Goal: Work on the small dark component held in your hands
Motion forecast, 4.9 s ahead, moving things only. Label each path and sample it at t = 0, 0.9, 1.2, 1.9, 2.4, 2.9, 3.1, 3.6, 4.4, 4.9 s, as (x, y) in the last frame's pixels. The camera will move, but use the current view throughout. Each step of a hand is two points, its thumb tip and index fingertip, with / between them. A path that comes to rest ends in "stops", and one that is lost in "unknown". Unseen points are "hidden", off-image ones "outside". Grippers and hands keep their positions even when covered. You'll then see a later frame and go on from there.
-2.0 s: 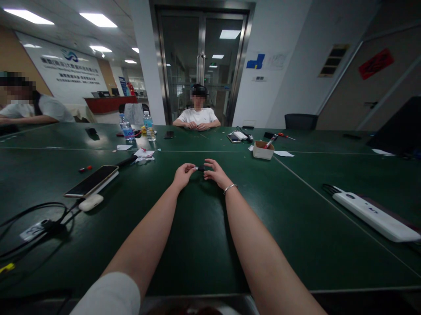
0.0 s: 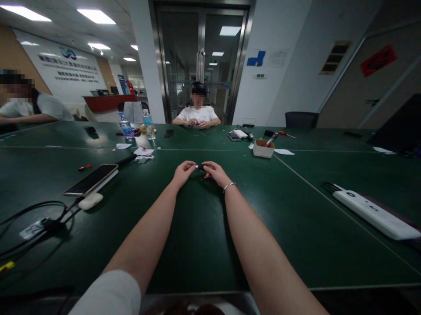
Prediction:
left hand: (196, 167)/(195, 165) (192, 163)/(191, 174) (193, 164)/(192, 175) (197, 166)/(195, 168) stops

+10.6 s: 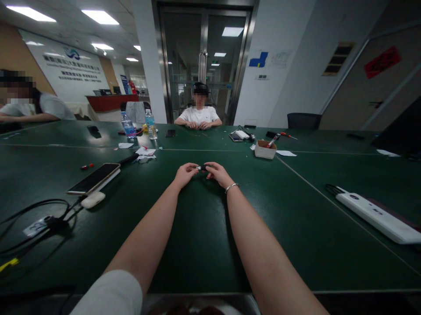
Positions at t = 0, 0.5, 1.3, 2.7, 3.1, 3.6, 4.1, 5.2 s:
left hand: (200, 169)/(199, 167) (194, 163)/(195, 169) (196, 165)/(196, 174) (200, 167)/(198, 166) (198, 165)/(197, 164) (197, 167)/(198, 164) (197, 166)/(198, 165) (200, 169)/(198, 166)

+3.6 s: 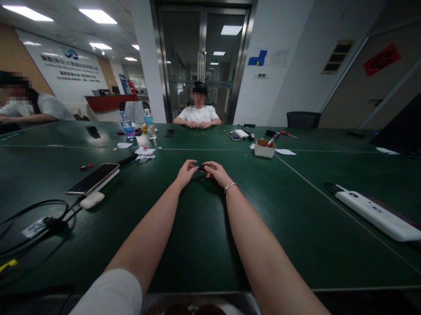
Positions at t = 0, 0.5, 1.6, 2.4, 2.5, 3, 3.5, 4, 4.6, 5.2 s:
left hand: (196, 166)/(197, 163) (196, 165)/(197, 164) (199, 169)/(197, 165) (199, 169)/(197, 165) (199, 169)/(197, 165) (199, 168)/(197, 165) (199, 168)/(197, 165) (198, 167)/(196, 164) (199, 168)/(198, 165) (196, 165)/(195, 174)

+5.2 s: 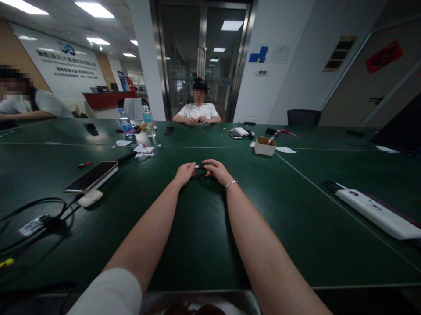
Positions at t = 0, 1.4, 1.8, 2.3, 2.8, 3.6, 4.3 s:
left hand: (195, 163)/(195, 172) (193, 161)/(193, 171) (193, 161)/(193, 170) (195, 161)/(194, 171) (197, 165)/(196, 165) stops

